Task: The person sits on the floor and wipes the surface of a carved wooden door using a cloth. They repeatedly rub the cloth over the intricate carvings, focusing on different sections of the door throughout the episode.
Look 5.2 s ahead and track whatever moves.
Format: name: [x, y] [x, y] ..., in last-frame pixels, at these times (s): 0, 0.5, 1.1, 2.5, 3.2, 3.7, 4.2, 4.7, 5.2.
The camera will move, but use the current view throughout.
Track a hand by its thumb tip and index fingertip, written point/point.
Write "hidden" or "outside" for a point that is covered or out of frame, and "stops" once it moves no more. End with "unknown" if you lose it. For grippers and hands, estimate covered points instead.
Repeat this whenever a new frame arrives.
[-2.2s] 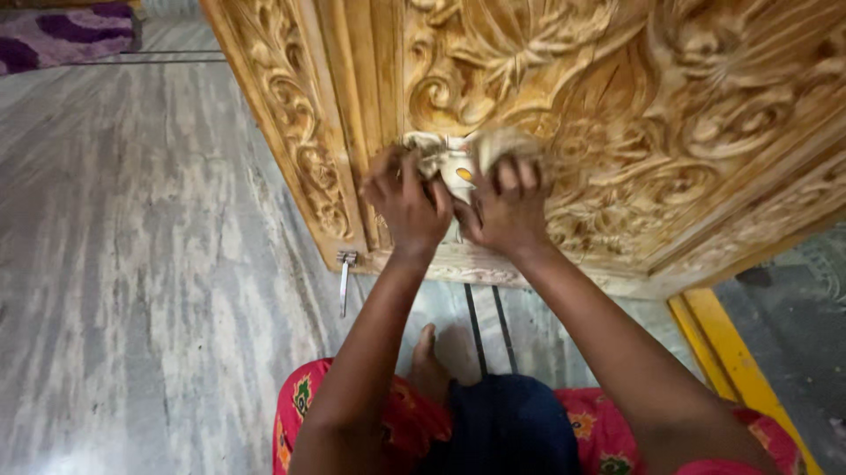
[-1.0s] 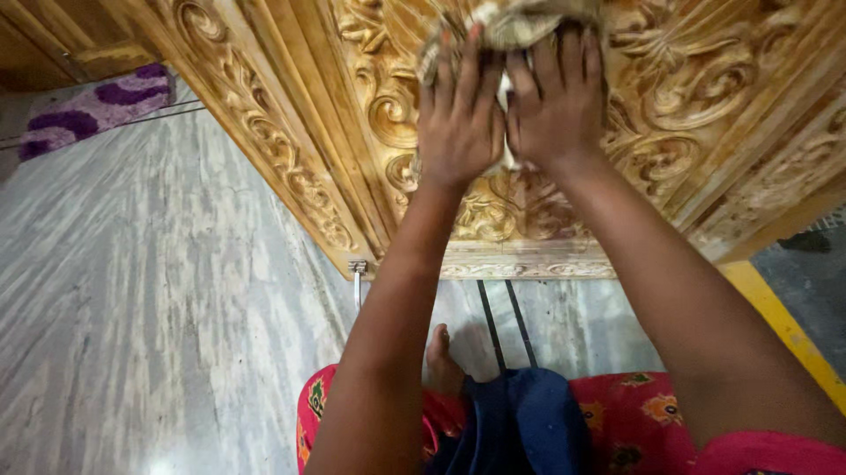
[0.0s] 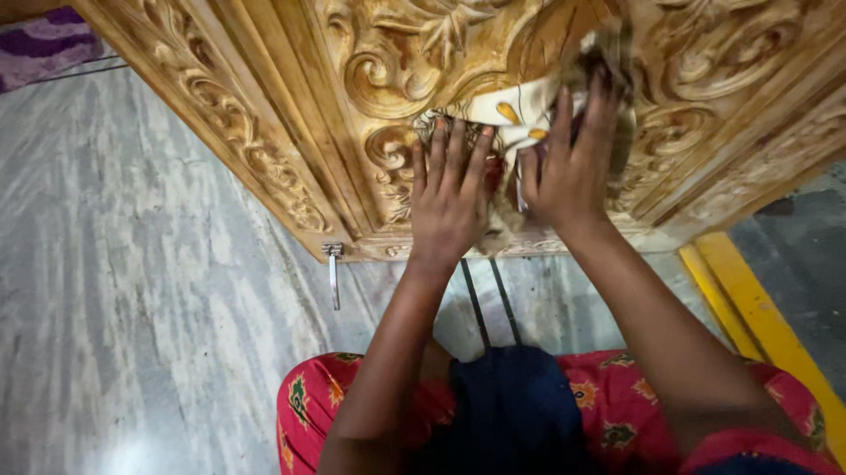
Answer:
cream and brown leaf-patterned cloth: [518, 139] [558, 32] [527, 165] [516, 200] [517, 208] [512, 166] [512, 184] [509, 176] [477, 151]
left hand: [482, 173]/[485, 127] [520, 89]/[539, 22] [493, 209]/[496, 178] [490, 227]/[500, 193] [492, 235]/[500, 202] [479, 193]/[490, 152] [481, 210]/[498, 170] [465, 194]/[485, 152] [416, 158]/[427, 109]
right hand: [524, 143]/[570, 94] [552, 50]/outside [515, 181]/[523, 147] [511, 218]/[518, 186] [507, 231]/[522, 210] [508, 199]/[532, 150] [501, 217]/[517, 182] [507, 199]/[541, 163] [468, 176]/[502, 124]

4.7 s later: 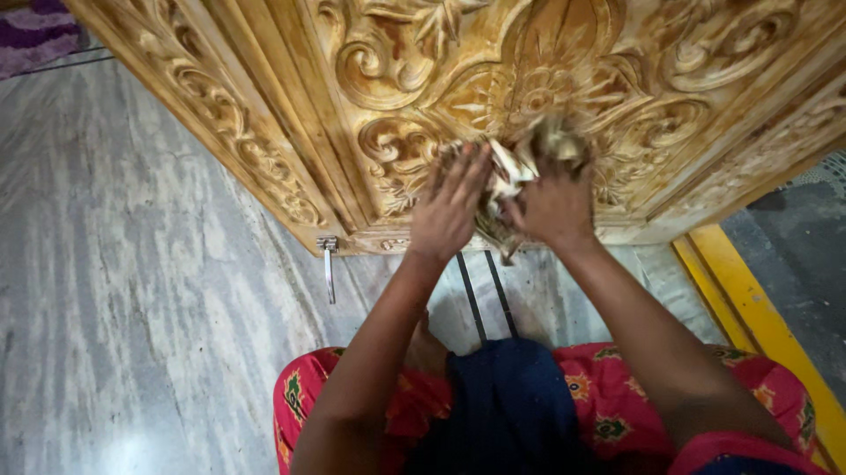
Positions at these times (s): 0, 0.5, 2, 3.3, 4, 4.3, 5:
cream and brown leaf-patterned cloth: [509, 175] [478, 150] [500, 33] [525, 75] [508, 153] [508, 155] [520, 126]
left hand: [465, 193]/[485, 151] [417, 157]/[428, 108] [518, 119]/[475, 65] [503, 119]/[476, 80] [498, 182]/[487, 161] [481, 161]/[470, 137] [459, 149]/[462, 114]
right hand: [506, 199]/[540, 162] [469, 175]/[502, 123] [522, 65]/outside [512, 124]/[575, 66] [506, 174]/[541, 133] [514, 171]/[564, 128] [567, 126]/[647, 72]

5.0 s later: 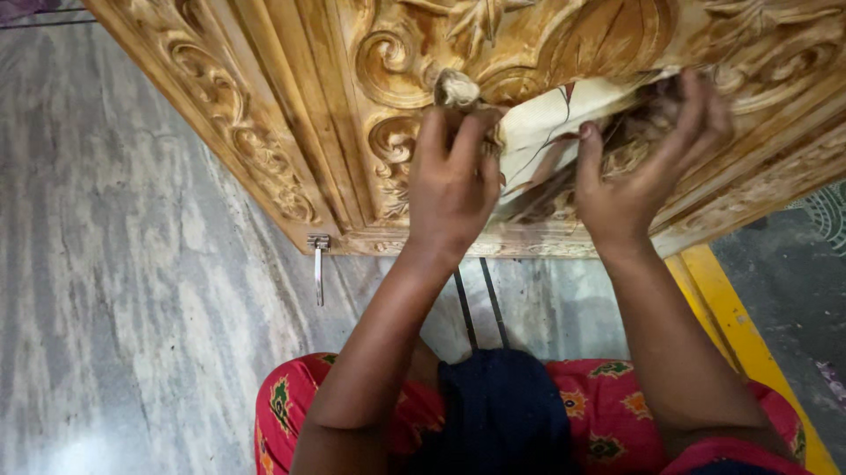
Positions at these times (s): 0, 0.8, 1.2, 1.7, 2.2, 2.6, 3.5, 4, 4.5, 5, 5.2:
cream and brown leaf-patterned cloth: [549, 132] [628, 162] [615, 191] [601, 185] [571, 176] [598, 147] [569, 118] [552, 92] [555, 160] [525, 169] [542, 149]
left hand: [480, 151]/[489, 114] [504, 169]/[459, 76] [496, 178]/[497, 119] [479, 158]/[496, 141] [436, 139]/[462, 118] [475, 157]/[512, 129] [504, 145]/[552, 97] [511, 132]/[515, 75] [506, 185]/[538, 147] [505, 182]/[512, 147] [477, 160]/[513, 134]
right hand: [593, 134]/[695, 87] [740, 120]/[749, 79] [765, 102]/[749, 102] [721, 114]/[722, 106] [688, 143]/[675, 107] [701, 129]/[715, 82] [655, 114]/[660, 64] [527, 121]/[567, 54] [529, 184]/[558, 136] [508, 199]/[523, 151] [550, 169]/[583, 114]

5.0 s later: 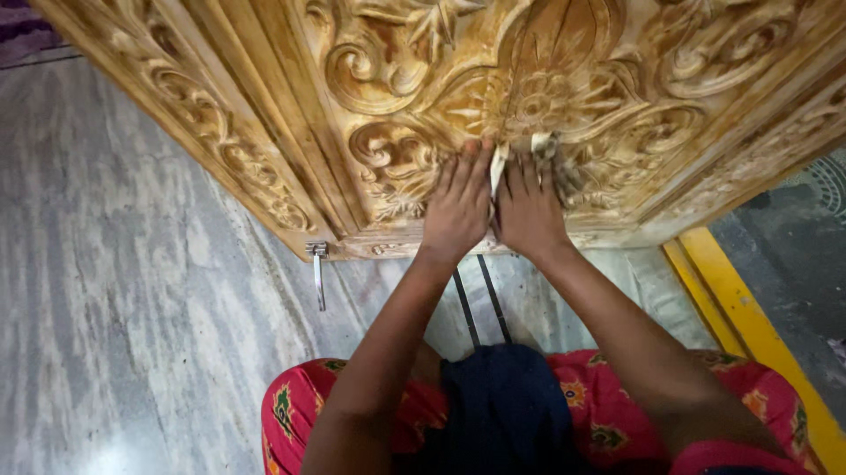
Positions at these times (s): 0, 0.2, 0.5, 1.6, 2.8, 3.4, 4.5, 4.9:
cream and brown leaf-patterned cloth: [502, 172] [514, 151] [522, 156] [499, 213] [504, 239] [433, 249] [475, 248] [482, 254]
left hand: [483, 185]/[486, 151] [452, 165]/[482, 138] [486, 185]/[510, 147] [475, 238]/[484, 210] [483, 258]/[489, 240] [427, 263]/[422, 244] [448, 266]/[449, 251] [452, 275]/[453, 256]
right hand: [490, 201]/[500, 154] [526, 170]/[551, 115] [505, 181]/[524, 140] [493, 237]/[498, 213] [516, 258]/[514, 241] [453, 269]/[446, 249] [502, 266]/[492, 250] [510, 262]/[500, 249]

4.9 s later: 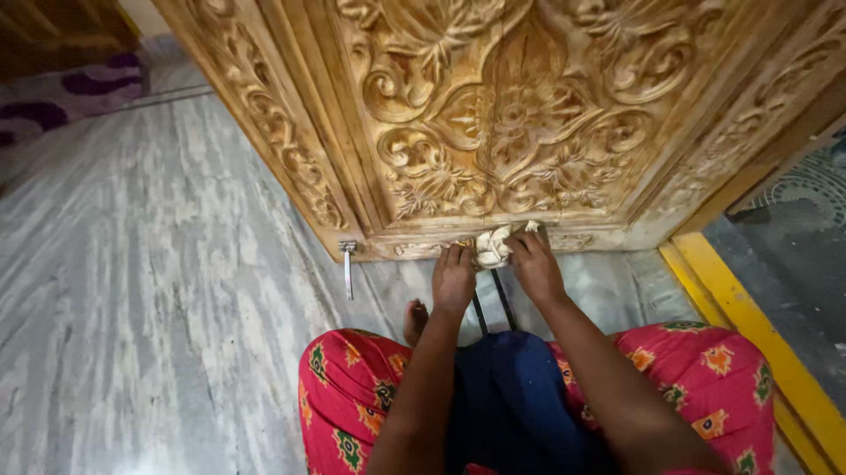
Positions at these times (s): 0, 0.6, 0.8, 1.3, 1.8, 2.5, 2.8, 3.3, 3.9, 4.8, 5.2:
cream and brown leaf-patterned cloth: [493, 245] [508, 196] [525, 127] [515, 82] [512, 143] [518, 141] [517, 119] [520, 126] [520, 155] [516, 115] [513, 176]
left hand: [469, 266]/[469, 249] [486, 215]/[482, 196] [492, 154]/[495, 122] [494, 115]/[506, 67] [494, 169]/[505, 134] [515, 173]/[507, 138] [523, 159]/[509, 120] [531, 164]/[510, 121] [508, 178]/[506, 139] [479, 151]/[490, 116] [487, 200]/[502, 174]
right hand: [516, 251]/[507, 240] [536, 206]/[528, 191] [563, 138]/[553, 116] [522, 119]/[527, 74] [508, 172]/[519, 139] [517, 174]/[527, 138] [517, 159]/[525, 117] [517, 167]/[528, 125] [528, 186]/[533, 144] [530, 146]/[540, 105] [516, 195]/[523, 167]

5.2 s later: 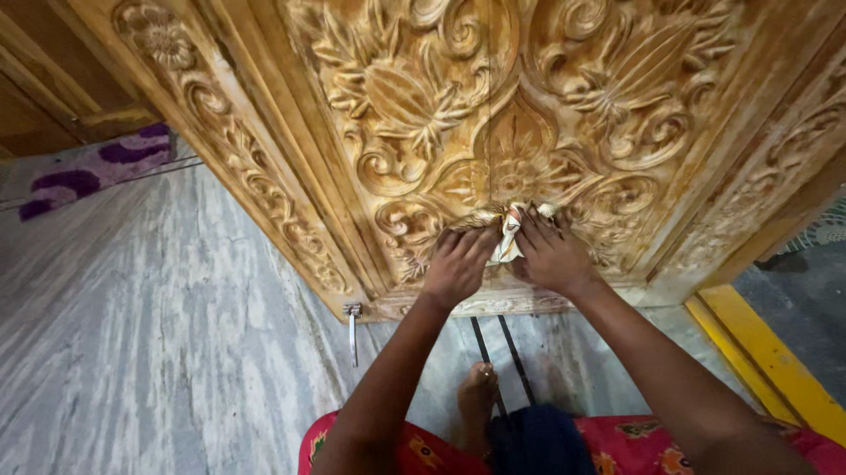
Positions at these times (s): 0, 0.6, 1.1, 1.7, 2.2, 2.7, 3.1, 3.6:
cream and brown leaf-patterned cloth: [508, 234] [499, 217] [452, 170] [475, 149] [498, 120] [558, 185] [544, 217] [491, 249]
left hand: [481, 259]/[496, 231] [471, 235]/[479, 202] [426, 207]/[426, 173] [466, 188]/[463, 157] [487, 157]/[487, 130] [528, 223]/[547, 192] [511, 250]/[529, 221] [459, 276]/[471, 249]
right hand: [512, 253]/[517, 223] [520, 245]/[516, 204] [473, 197]/[466, 154] [491, 154]/[474, 114] [515, 128]/[511, 90] [563, 203]/[568, 171] [544, 244]/[552, 212] [501, 278]/[498, 248]

